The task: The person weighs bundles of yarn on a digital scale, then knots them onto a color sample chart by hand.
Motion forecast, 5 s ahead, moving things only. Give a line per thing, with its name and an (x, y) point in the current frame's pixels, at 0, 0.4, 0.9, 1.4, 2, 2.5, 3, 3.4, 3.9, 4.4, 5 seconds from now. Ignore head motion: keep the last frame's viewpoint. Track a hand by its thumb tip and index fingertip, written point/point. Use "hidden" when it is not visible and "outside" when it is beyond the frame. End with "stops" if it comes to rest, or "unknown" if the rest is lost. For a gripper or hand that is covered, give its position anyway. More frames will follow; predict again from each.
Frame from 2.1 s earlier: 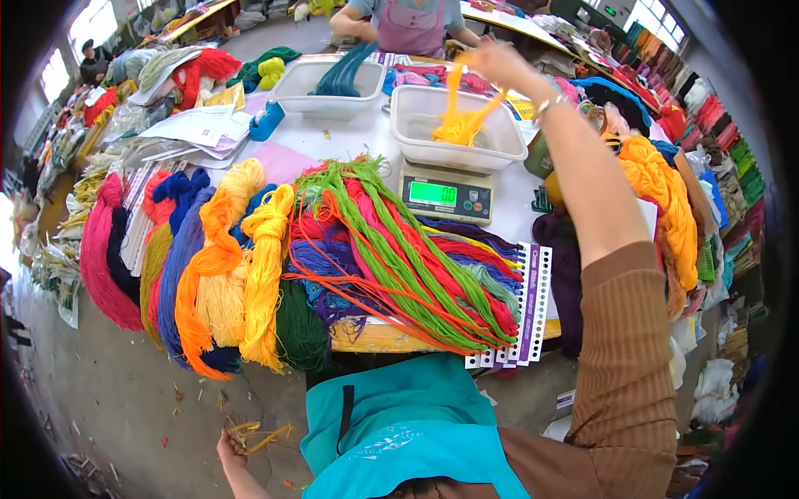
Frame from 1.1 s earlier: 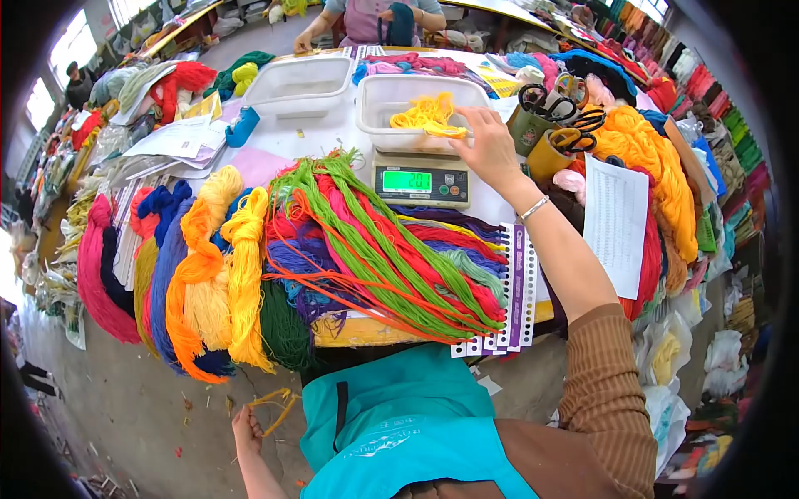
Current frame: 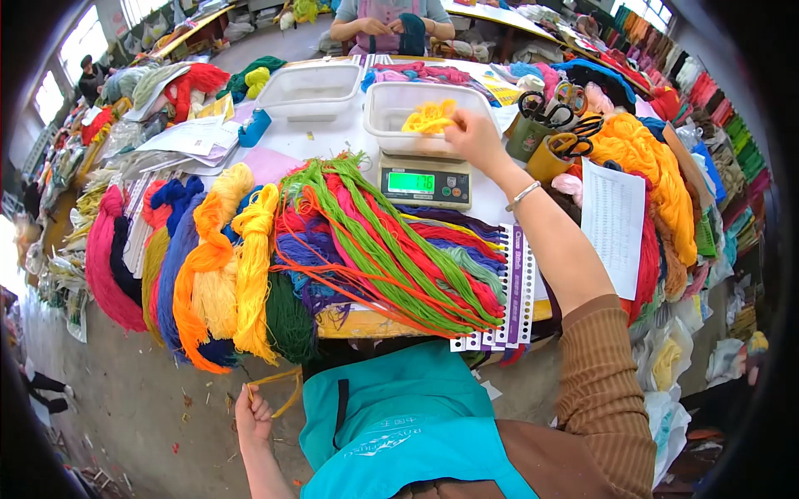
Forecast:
yellow yarn bundle: (431, 119) (490, 127) (497, 226) (435, 259) (549, 214) (577, 277) (534, 292) (529, 285) (527, 295) stops
thin yellow yarn strands: (277, 387) (263, 385) (373, 361) (391, 347) (261, 366) (264, 409) (390, 360) (402, 302) (392, 348) (380, 354) (381, 350)
white and purple sample chart cards: (516, 287) (516, 287) (516, 287) (516, 287) (516, 287) (516, 287) (516, 287) (514, 262) stops
left hand: (243, 386)/(253, 389) (223, 381)/(238, 385) (356, 346)/(385, 322) (377, 334)/(402, 315) (173, 365)/(176, 374) (199, 392)/(203, 376) (443, 339)/(456, 322) (433, 299)/(441, 279) (459, 338)/(455, 333) (440, 328)/(443, 332) (447, 326)/(451, 328)
right hand: (449, 129)/(451, 128) (536, 99)/(542, 94) (487, 277)/(472, 276) (410, 336)/(406, 334) (645, 184)/(640, 179) (594, 268)/(585, 266) (482, 326)/(490, 316) (469, 306)/(475, 297) (465, 345)/(460, 341) (463, 327)/(461, 321) (462, 328)/(462, 324)

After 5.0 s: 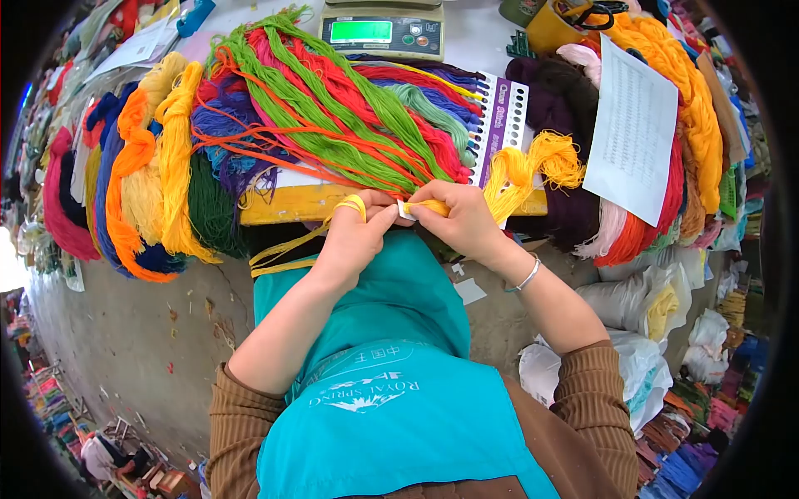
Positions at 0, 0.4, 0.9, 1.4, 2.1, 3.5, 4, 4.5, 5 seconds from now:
thin yellow yarn strands: (303, 238) (299, 240) (299, 239) (299, 236) (299, 237) (279, 249) (276, 248) (296, 238) (298, 240)
left hand: (395, 207)/(402, 210) (403, 209)/(413, 220) (408, 206)/(414, 219) (411, 209)/(415, 218) (394, 217)/(402, 219) (377, 196)/(373, 209) (395, 194)/(401, 219) (404, 219)/(408, 201) (416, 209)/(418, 209)
right hand: (416, 211)/(416, 205) (415, 206)/(422, 203) (413, 206)/(419, 204) (415, 204)/(420, 206) (416, 211)/(419, 208) (402, 211)/(416, 199) (396, 203)/(415, 195) (401, 212)/(412, 198) (401, 203)/(410, 197)

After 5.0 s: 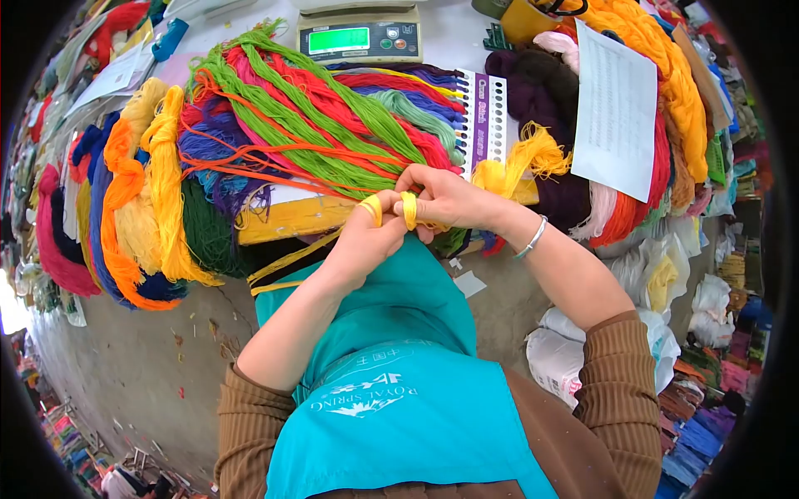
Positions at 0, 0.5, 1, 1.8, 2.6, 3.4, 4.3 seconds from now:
yellow yarn bundle: (497, 176) (283, 207) (281, 208) (277, 207) (291, 208) (285, 215) (277, 184)
thin yellow yarn strands: (300, 256) (249, 265) (219, 244) (257, 275) (268, 262) (257, 225) (271, 185)
white and purple sample chart cards: (481, 127) (480, 139) stops
left hand: (411, 213)/(413, 212) (162, 214)/(163, 213) (263, 239)/(262, 212) (348, 221)/(341, 210) (376, 222)/(372, 215) (306, 229)/(316, 217) (327, 197)/(332, 185)
right hand: (396, 209)/(404, 201) (392, 210)/(404, 204) (413, 225)/(406, 214) (410, 216)/(408, 207) (420, 193)/(415, 186) (404, 217)/(401, 205) (390, 220)/(388, 195)

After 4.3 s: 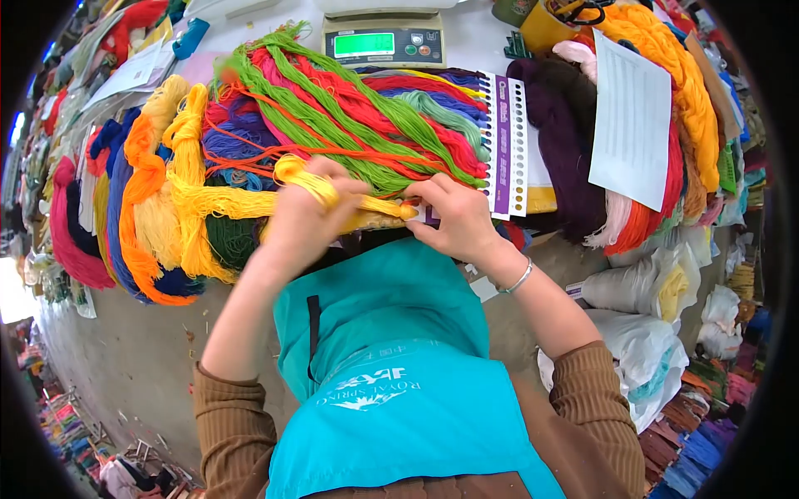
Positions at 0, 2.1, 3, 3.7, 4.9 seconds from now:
yellow yarn bundle: (300, 185) (266, 207) stops
thin yellow yarn strands: (300, 185) hidden outside stops
thick yellow yarn skein: (188, 172) (188, 172) (155, 181) (145, 308) (194, 320)

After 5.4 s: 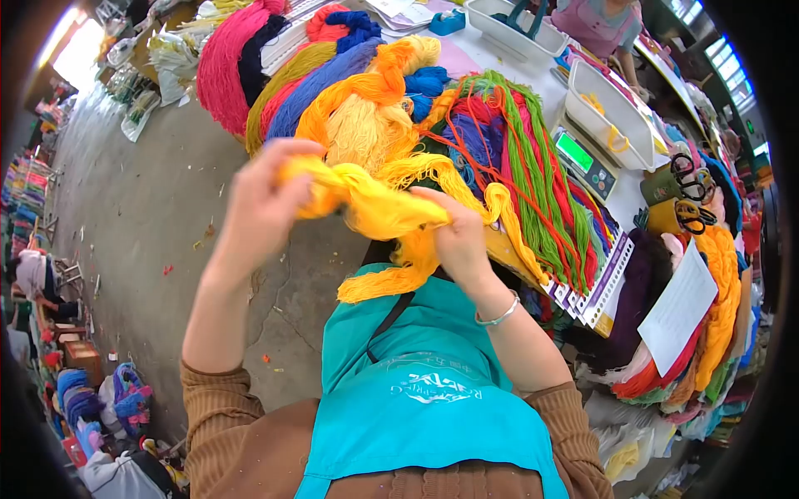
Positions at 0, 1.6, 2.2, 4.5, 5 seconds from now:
thick yellow yarn skein: (375, 210) (184, 195) (318, 255) hidden hidden
left hand: (306, 176)/(315, 149) (95, 156)/(161, 86) (301, 211)/(345, 196) unknown
right hand: (430, 217)/(416, 193) (369, 167)/(355, 164) (349, 238)/(344, 232) unknown

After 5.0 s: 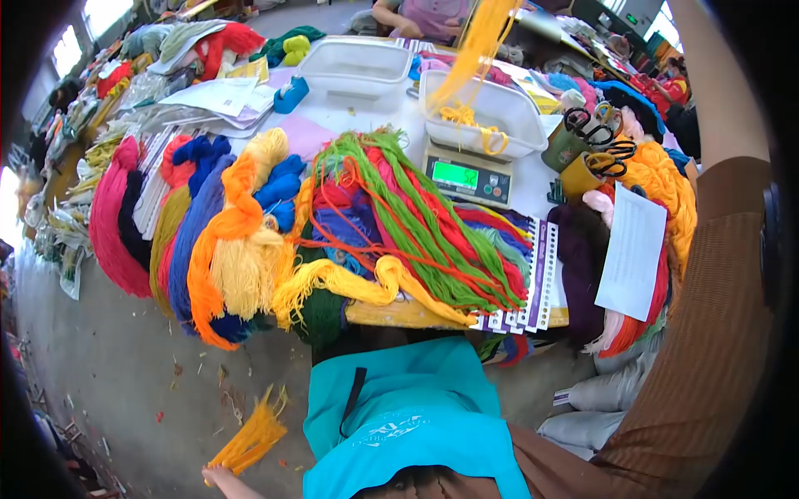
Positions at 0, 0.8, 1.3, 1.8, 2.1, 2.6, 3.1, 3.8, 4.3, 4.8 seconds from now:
thin yellow yarn strands: (472, 125) (472, 125) (472, 125) (472, 125) (472, 125) (472, 125) (482, 135) (475, 156) (471, 187) (474, 185)
thick yellow yarn skein: hidden (252, 428) (260, 396) (273, 391) (278, 386) (282, 376) (292, 367) (383, 285) (399, 303) (402, 307)
golden yellow yarn bundle: hidden (482, 109) (479, 111) (488, 113) (489, 111) (497, 117) (500, 120) (508, 159) (499, 198) (503, 197)

